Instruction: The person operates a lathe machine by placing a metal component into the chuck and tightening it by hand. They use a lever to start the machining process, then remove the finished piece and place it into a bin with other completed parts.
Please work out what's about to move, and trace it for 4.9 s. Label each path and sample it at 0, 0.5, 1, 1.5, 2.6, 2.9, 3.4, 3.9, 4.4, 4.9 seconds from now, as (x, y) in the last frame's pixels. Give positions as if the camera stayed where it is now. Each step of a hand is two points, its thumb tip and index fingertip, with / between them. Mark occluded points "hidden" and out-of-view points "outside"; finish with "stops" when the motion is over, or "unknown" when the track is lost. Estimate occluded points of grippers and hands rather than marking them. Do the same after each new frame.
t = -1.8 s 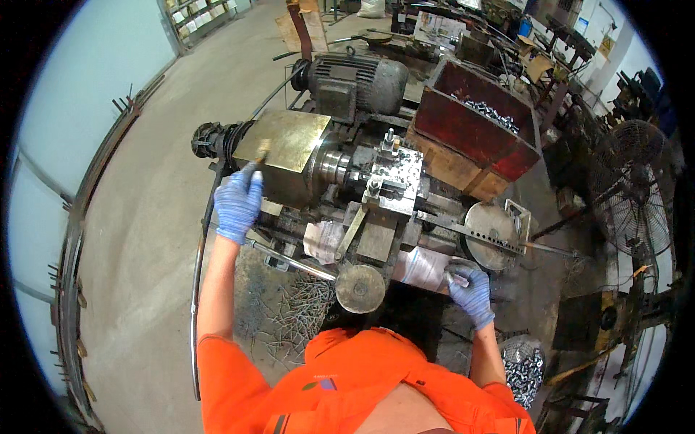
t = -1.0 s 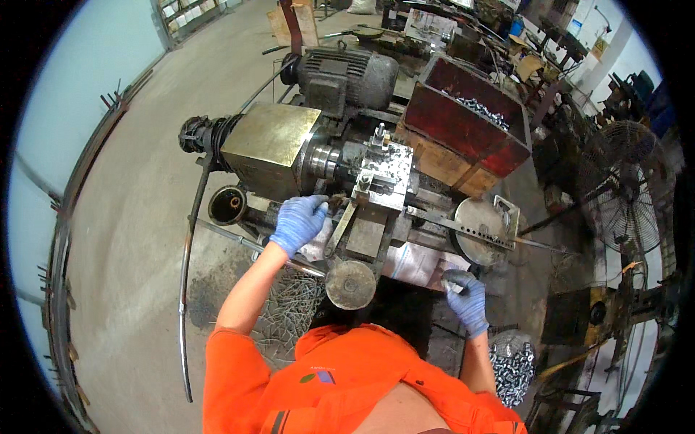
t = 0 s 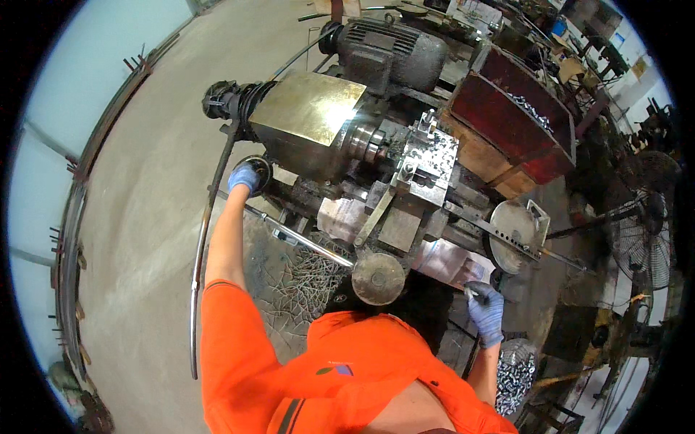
wooden-handled brush: hidden hidden hidden (262, 106) (304, 93) (305, 110) (294, 118) (314, 118) (314, 108) (310, 122)
small shiny metal component: (476, 296) (474, 293) (475, 298) (477, 300) (481, 301) (481, 306) (482, 301) (479, 306) (490, 327) hidden
left hand: (258, 178)/(254, 169) (257, 172)/(253, 171) (251, 169)/(249, 172) (265, 125)/(261, 110) (301, 110)/(302, 96) (296, 124)/(297, 110) (288, 136)/(290, 121) (310, 143)/(305, 119) (287, 124)/(287, 101) (214, 147)/(216, 146)
right hand: (465, 292)/(469, 287) (464, 292)/(468, 286) (466, 296)/(470, 289) (469, 299)/(475, 293) (472, 298)/(477, 291) (473, 303)/(478, 297) (471, 298)/(476, 292) (470, 302)/(475, 298) (487, 324)/(487, 324) (494, 348)/(495, 353)

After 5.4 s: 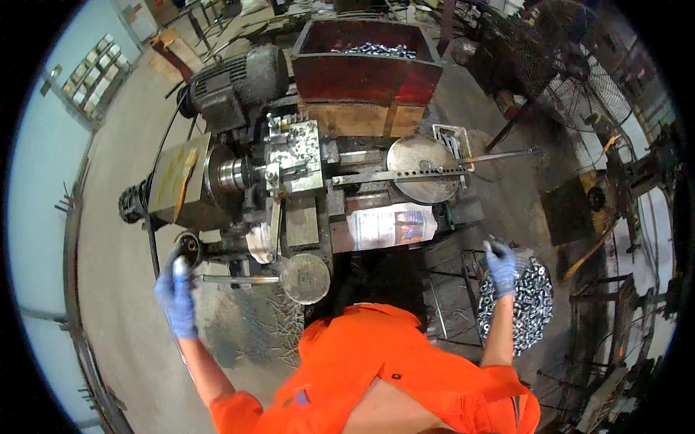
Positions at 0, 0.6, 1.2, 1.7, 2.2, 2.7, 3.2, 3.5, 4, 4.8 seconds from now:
long dark clamping lever: (154, 258) (154, 258) (154, 258) (169, 314) (176, 308) (175, 308) (148, 309) (151, 314) stops
steel lever with round hub: (230, 280) (230, 280) (230, 280) (230, 280) (230, 280) (230, 280) (230, 280) (230, 280) (230, 280) (214, 282)
steel feed lever with disc: (497, 156) (497, 156) (497, 156) (497, 156) (497, 156) (497, 156) (497, 156) (497, 156) (486, 158) (514, 204)
shiny lathe tool block: (293, 157) (293, 157) (293, 157) (293, 157) (293, 157) (293, 157) (293, 157) (293, 157) (311, 158) (313, 153)
small shiny metal component: (493, 245) (329, 233) (291, 226) (260, 171) hidden hidden hidden (260, 173) stops
left hand: (182, 261)/(178, 245) (325, 230)/(328, 239) (281, 225)/(291, 229) (153, 291)/(157, 295) (177, 328)/(190, 333) (198, 348)/(194, 355) (155, 341)/(149, 337) (170, 300)/(163, 297) (232, 279)/(229, 278) (180, 270)/(186, 273)
right hand: (484, 246)/(488, 240) (324, 271)/(320, 253) (291, 268)/(291, 243) (258, 200)/(267, 181) (251, 192)/(267, 178) (248, 193)/(264, 173) (249, 191)/(269, 177) (291, 156)/(301, 147) (457, 167)/(464, 164) (495, 200)/(506, 200)

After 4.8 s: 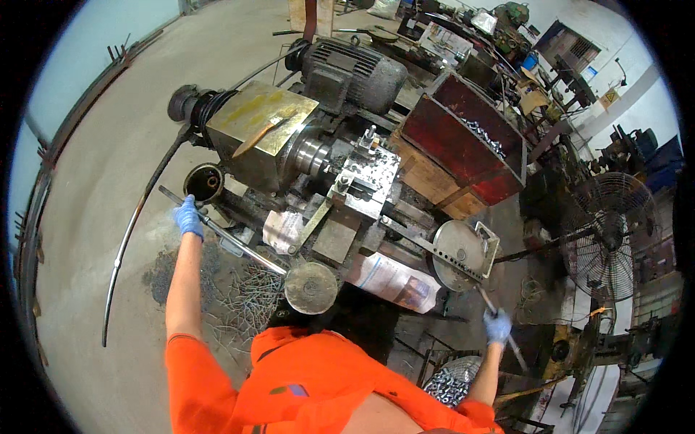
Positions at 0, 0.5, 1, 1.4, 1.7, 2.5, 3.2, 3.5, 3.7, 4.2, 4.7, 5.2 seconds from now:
steel feed lever with disc: (498, 322) (480, 344) (480, 343) (478, 343) (478, 341) (476, 343) stops
shiny lathe tool block: (367, 177) (369, 179) (370, 175) (359, 175) (357, 174) (359, 175) (358, 176) (357, 176) stops
right hand: (488, 312)/(496, 316) (478, 387)/(485, 392) (475, 388)/(483, 392) (475, 386)/(482, 389) (474, 388)/(481, 392) (474, 390)/(479, 395) (470, 392)/(476, 397) (469, 392)/(477, 395) (468, 390)/(483, 383) (467, 390)/(480, 387) (465, 393)/(474, 398) (462, 391)/(481, 388)

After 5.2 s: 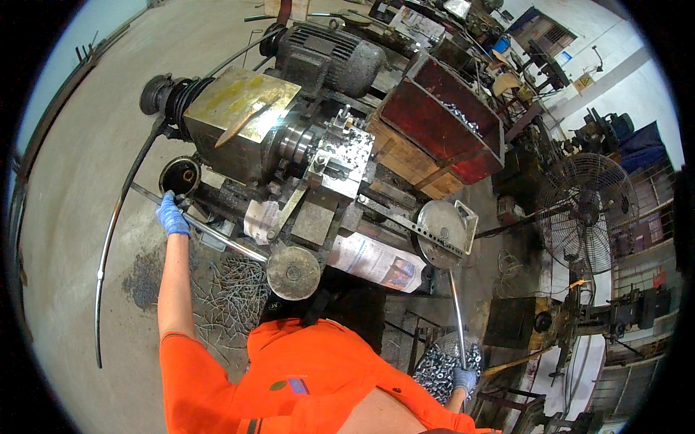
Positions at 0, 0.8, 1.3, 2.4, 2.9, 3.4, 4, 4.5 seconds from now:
long dark clamping lever: (113, 219) (113, 219) (113, 219) (113, 219) (113, 219) (113, 219) (113, 219) (143, 202)
steel feed lever with disc: (458, 319) (458, 321) (457, 323) (491, 264) (497, 283) stops
left hand: (171, 190)/(173, 192) (170, 190)/(174, 192) (169, 189)/(174, 193) (171, 197)/(177, 198) (181, 226)/(181, 226) (221, 229)/(214, 230) (166, 223)/(163, 220) (138, 228)/(132, 242)
right hand: (455, 365)/(473, 361) (456, 366)/(471, 361) (455, 372)/(462, 376) (484, 262)/(494, 261) (445, 288)/(459, 286) (417, 303)/(423, 303) (326, 177)/(339, 165) (284, 163)/(299, 155)

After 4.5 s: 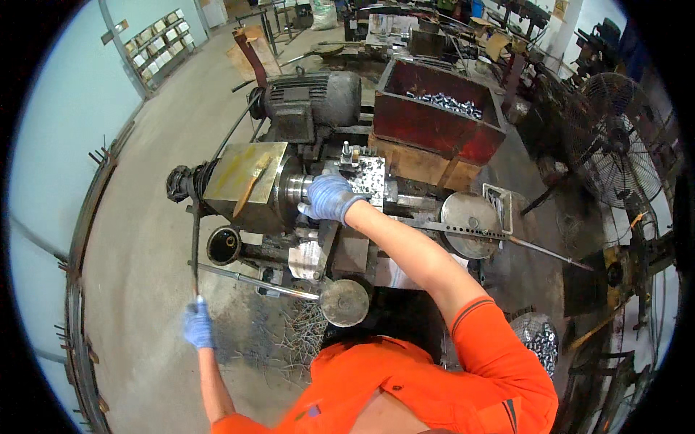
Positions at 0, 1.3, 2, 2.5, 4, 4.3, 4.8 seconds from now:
long dark clamping lever: (195, 277) (197, 240) (197, 240) (197, 240) (197, 240) (192, 297) (195, 281)
small shiny metal component: hidden hidden hidden (528, 330) (320, 239) (322, 194) hidden
left hand: (197, 299)/(195, 312) (195, 275)/(195, 274) (190, 278)/(192, 278) (195, 279)/(188, 277) (310, 232)/(312, 231) (189, 266)/(190, 267) (205, 304)/(195, 304)
right hand: (306, 210)/(318, 198) (463, 295)/(470, 288) (509, 347)/(516, 346) (517, 328)/(520, 331) (327, 263)/(333, 248) (318, 214)/(335, 200) (312, 210)/(328, 201)

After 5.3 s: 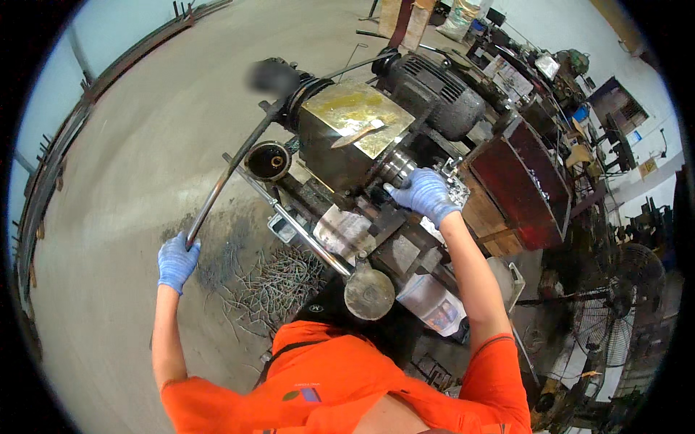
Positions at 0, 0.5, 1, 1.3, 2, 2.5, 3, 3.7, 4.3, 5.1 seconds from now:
long dark clamping lever: (213, 195) (181, 180) (177, 165) (191, 161) (198, 176) stops
steel feed lever with disc: (525, 354) (525, 354) (525, 354) (525, 354) (521, 346) (514, 356) (481, 373) stops
shiny lathe tool block: (447, 195) (447, 195) (447, 195) (447, 195) (422, 199) (421, 195) (416, 197) (425, 196) stops
left hand: (195, 243)/(185, 240) (166, 200)/(164, 196) (156, 185)/(157, 178) (192, 174)/(189, 167) (263, 217)/(259, 212) (241, 182)/(242, 189) (253, 174)/(255, 177) stops
right hand: (389, 190)/(408, 189) (386, 185)/(402, 179) (393, 186)/(412, 190) (426, 202)/(437, 202) (511, 335)/(517, 335) (507, 350)/(516, 351) (472, 415)/(476, 421) (468, 416)/(471, 422) (465, 418)/(469, 422) (462, 416)/(466, 424)

